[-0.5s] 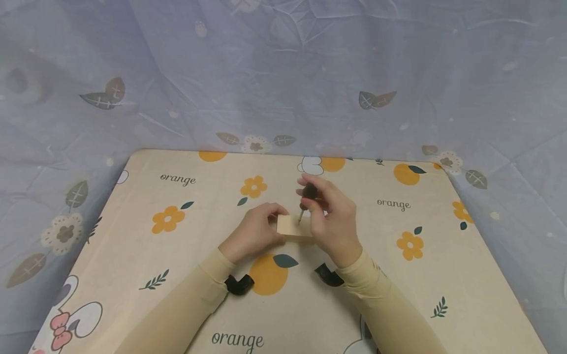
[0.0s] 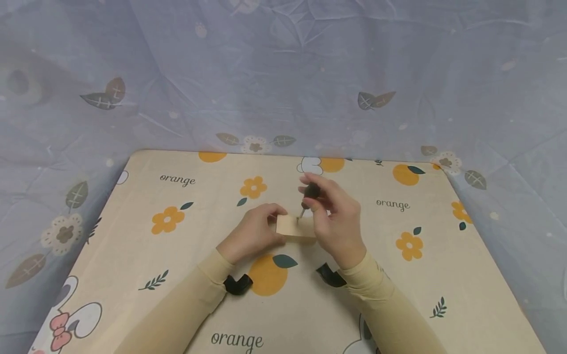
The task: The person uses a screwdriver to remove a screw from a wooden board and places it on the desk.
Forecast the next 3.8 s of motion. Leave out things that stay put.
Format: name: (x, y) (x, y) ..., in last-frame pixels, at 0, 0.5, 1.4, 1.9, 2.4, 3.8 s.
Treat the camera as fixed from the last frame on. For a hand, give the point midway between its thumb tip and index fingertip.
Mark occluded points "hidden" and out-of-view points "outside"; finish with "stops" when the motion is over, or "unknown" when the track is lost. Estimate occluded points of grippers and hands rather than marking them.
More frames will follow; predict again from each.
black-handled screwdriver: (309, 198) (324, 191) (339, 195) (337, 200) (336, 203) (329, 218)
small metal screw: (298, 222) (298, 222) (298, 221) hidden hidden (297, 264)
left hand: (285, 228) (285, 216) (296, 217) (301, 223) (304, 219) (295, 267)
right hand: (304, 186) (320, 174) (336, 171) (334, 176) (330, 180) (324, 199)

